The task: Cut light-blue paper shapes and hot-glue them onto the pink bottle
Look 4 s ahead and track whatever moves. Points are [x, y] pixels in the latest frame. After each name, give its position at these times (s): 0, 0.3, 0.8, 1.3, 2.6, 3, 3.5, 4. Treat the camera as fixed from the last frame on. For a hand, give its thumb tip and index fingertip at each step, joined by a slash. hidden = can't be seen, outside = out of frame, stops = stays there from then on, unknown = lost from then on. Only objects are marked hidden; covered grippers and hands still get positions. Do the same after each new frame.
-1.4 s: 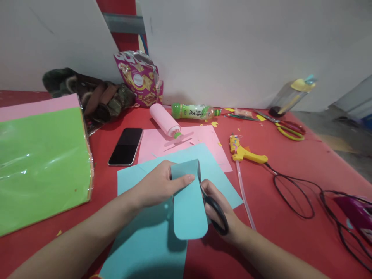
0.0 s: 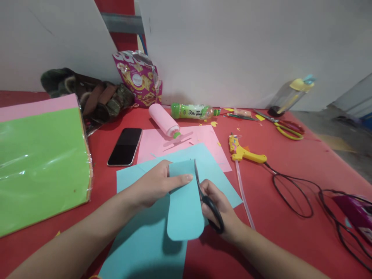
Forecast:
black-handled scissors: [205, 201] [206, 201] [209, 202] [209, 202] [210, 202] [209, 201] [208, 201] [207, 193]
light-blue rounded paper cutout: [185, 201] [188, 206] [191, 207] [191, 205] [190, 211] [190, 210] [190, 209] [189, 202]
right hand: [203, 205]/[204, 200] [202, 204]/[205, 201] [201, 204]/[203, 200] [201, 204]/[204, 200] [206, 204]/[206, 201] [204, 204]/[205, 200] [203, 205]/[207, 200] [203, 194]/[207, 190]

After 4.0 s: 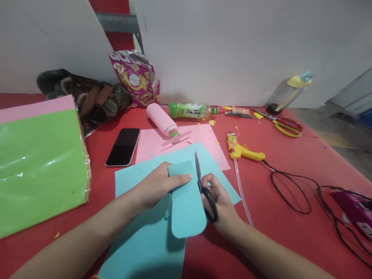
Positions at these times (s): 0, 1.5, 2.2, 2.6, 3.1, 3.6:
black-handled scissors: [203, 191] [210, 176] [214, 165] stops
light-blue rounded paper cutout: [186, 201] [171, 180] [165, 181] [176, 192] [190, 170] [178, 201]
light-blue rounded paper cutout: hidden hidden hidden [178, 172] [170, 168] [170, 168]
left hand: [195, 177]/[189, 183] [159, 180]/[153, 175] [158, 182]/[150, 176] [166, 189]/[159, 185] [155, 179]/[155, 167] [171, 185]/[170, 186]
right hand: [200, 192]/[205, 188] [200, 179]/[213, 175] [217, 171]/[214, 170] [196, 186]/[192, 176] [201, 178]/[200, 180] [188, 192]/[187, 188]

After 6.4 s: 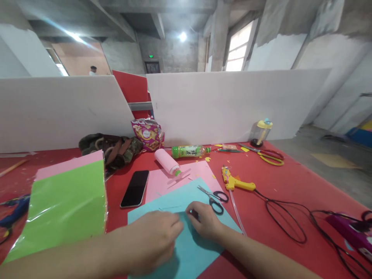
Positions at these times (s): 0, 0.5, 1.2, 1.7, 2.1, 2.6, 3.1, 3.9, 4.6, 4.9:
light-blue rounded paper cutout: [187, 234] [185, 224] [185, 224] [183, 226] [182, 226] [185, 225] stops
right hand: [190, 213]/[186, 216] [192, 204]/[188, 206] [190, 202]/[188, 204] stops

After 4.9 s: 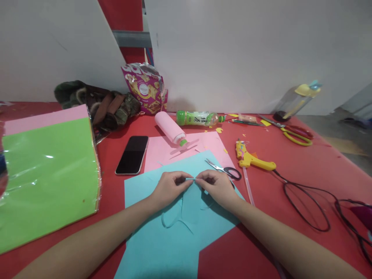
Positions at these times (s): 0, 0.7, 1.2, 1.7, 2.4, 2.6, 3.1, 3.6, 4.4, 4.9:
light-blue rounded paper cutout: [191, 201] [192, 203] [193, 202] [192, 204] [193, 200] [195, 202] [194, 201] [192, 204] [186, 208] [188, 205]
left hand: [193, 180]/[194, 181] [194, 181]/[195, 183] [192, 179]/[195, 181] [193, 182]/[196, 184] [191, 177]/[192, 181] [193, 180]/[195, 184] [191, 174]/[193, 178] [192, 181]/[191, 189] [190, 181]/[189, 188] [189, 181]/[194, 179]
right hand: [196, 179]/[196, 182] [197, 180]/[195, 184] [197, 180]/[194, 181] [197, 181]/[195, 185] [200, 176]/[200, 177] [199, 178]/[200, 184] [201, 176]/[202, 184] [198, 181]/[200, 189] [204, 176]/[200, 174] [211, 193]/[205, 179]

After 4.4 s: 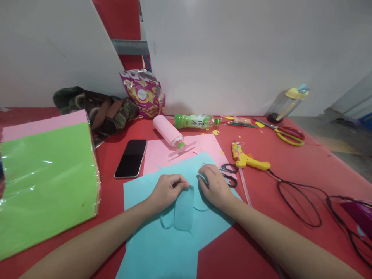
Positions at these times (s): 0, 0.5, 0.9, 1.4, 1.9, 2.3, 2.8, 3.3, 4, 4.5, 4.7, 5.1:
light-blue rounded paper cutout: hidden [196, 179] [196, 179] [194, 178] [194, 174] [197, 164] [193, 180] [193, 201] stops
left hand: [188, 181]/[188, 188] [187, 181]/[192, 180] [185, 181]/[191, 174] [188, 186]/[193, 182] [186, 185]/[193, 182] [182, 174]/[180, 158] [187, 178]/[184, 166] [189, 181]/[189, 181] stops
right hand: [202, 177]/[197, 175] [209, 193]/[202, 180] [211, 193]/[200, 177] [214, 194]/[198, 175] [218, 184]/[200, 172] [216, 167]/[204, 167] [201, 171]/[201, 166] [196, 179]/[194, 180] [200, 182]/[195, 185] [199, 183]/[195, 185] [195, 186]/[192, 182] [195, 178]/[193, 181]

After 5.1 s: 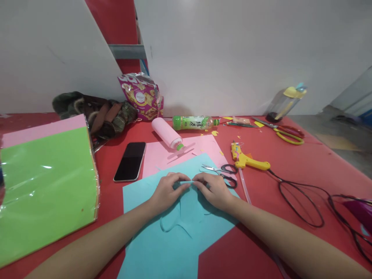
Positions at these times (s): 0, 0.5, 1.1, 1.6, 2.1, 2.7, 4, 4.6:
left hand: [189, 183]/[191, 182] [190, 184]/[190, 183] [189, 183]/[190, 185] [187, 179]/[188, 182] [189, 181]/[190, 183] [190, 183]/[191, 187] [190, 182]/[191, 187] [184, 173]/[184, 180]
right hand: [194, 180]/[192, 184] [192, 183]/[191, 184] [193, 183]/[190, 186] [194, 181]/[193, 184] [194, 181]/[193, 185] [194, 183]/[193, 188] [195, 181]/[197, 189] [201, 177]/[203, 185]

